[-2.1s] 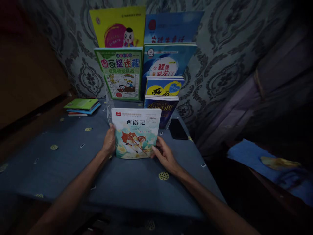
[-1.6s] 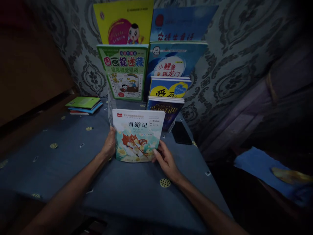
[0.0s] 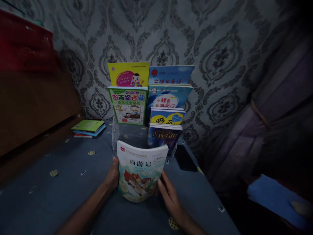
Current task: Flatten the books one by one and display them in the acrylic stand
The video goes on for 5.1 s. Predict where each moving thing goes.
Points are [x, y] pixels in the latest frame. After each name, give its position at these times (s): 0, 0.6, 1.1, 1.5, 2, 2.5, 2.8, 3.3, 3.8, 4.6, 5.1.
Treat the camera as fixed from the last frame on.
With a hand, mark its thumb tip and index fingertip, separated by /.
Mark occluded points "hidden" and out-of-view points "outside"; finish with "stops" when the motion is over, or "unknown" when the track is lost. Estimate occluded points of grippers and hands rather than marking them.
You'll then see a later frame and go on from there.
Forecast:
white and teal Journey to the West book: [140, 172] [139, 169] [134, 165] [136, 167] [130, 164] [130, 164] [131, 162] [131, 162] [130, 163] [128, 156] [124, 142]
right hand: [158, 179]/[153, 165] [158, 178]/[153, 164] [152, 177]/[146, 169] [152, 176]/[147, 169] [148, 167]/[145, 154] [148, 169]/[144, 157] [149, 169]/[144, 158] [152, 148]/[147, 150] [152, 146]/[152, 157] [145, 160]/[143, 162] [141, 147]/[140, 149]

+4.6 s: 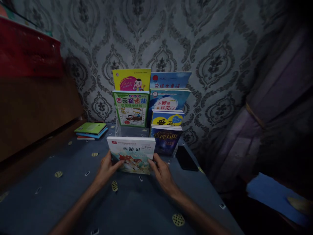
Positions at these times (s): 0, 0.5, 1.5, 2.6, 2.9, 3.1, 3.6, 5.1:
white and teal Journey to the West book: [132, 156] [129, 142] [132, 100] [132, 105] [132, 109] stops
left hand: [123, 158]/[119, 151] [119, 146]/[114, 140] [123, 106]/[117, 97] [125, 109]/[120, 100] [121, 112]/[117, 105] [121, 110]/[117, 101] [122, 108]/[119, 101] [118, 103]/[119, 104]
right hand: [149, 159]/[147, 161] [145, 146]/[144, 148] [146, 104]/[143, 103] [148, 98]/[148, 81] [148, 101]/[142, 94] [148, 102]/[143, 94] [147, 100]/[141, 93] [148, 96]/[144, 93]

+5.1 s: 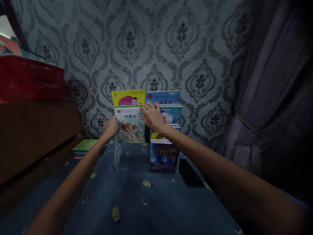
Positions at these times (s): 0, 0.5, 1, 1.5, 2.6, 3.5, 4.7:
left hand: [116, 120]/[118, 121] [116, 121]/[117, 118] [116, 120]/[114, 106] [125, 118]/[127, 105] [114, 127]/[110, 119] [116, 133]/[117, 134] [117, 131]/[116, 129]
right hand: [144, 113]/[140, 110] [119, 162]/[107, 157] unknown

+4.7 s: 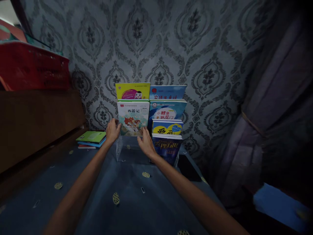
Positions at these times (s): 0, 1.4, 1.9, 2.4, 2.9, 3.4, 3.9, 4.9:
green book with guitar-playing boy on cover: [91, 136] [92, 137] [91, 139] [89, 146] [90, 161] [92, 166] [105, 189] [136, 218]
left hand: [120, 124]/[119, 122] [103, 145]/[98, 142] [93, 148]/[96, 144] [89, 158]/[94, 153] [88, 176]/[93, 172] [86, 157]/[81, 155] [102, 174]/[104, 166] [127, 188]/[131, 182]
right hand: [138, 136]/[141, 126] [133, 187]/[127, 185] [133, 187]/[126, 186] [133, 188]/[126, 186] [133, 189]/[126, 186] [133, 189]/[125, 186] [133, 188]/[126, 186] [148, 194]/[142, 182]

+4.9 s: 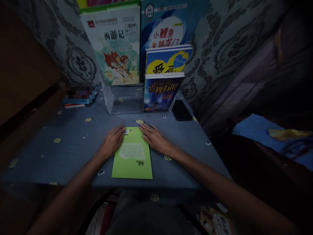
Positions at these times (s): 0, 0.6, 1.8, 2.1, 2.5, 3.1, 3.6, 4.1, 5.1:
green book with guitar-playing boy on cover: [133, 152] [133, 152] [136, 159] [137, 162] [135, 131] [135, 123] [136, 128] [138, 137] [138, 138]
left hand: [123, 134]/[126, 129] [123, 165]/[128, 149] unknown
right hand: [143, 135]/[137, 128] [144, 161]/[136, 147] unknown

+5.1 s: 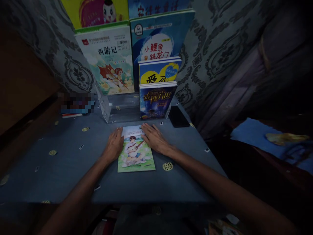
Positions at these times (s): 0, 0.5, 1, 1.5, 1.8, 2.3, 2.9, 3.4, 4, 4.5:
left hand: [122, 136]/[123, 129] [126, 137]/[129, 130] [141, 152]/[147, 144] [145, 172]/[155, 166] [143, 175]/[155, 169] [128, 182]/[142, 177] [116, 178]/[124, 175] [117, 177]/[126, 171] stops
right hand: [141, 136]/[139, 127] [146, 133]/[140, 128] [145, 132]/[140, 128] [145, 133]/[140, 128] [144, 135]/[141, 128] [144, 136]/[141, 128] [112, 195]/[112, 162] [129, 191]/[126, 161] [113, 158]/[115, 144] [128, 137]/[131, 126]

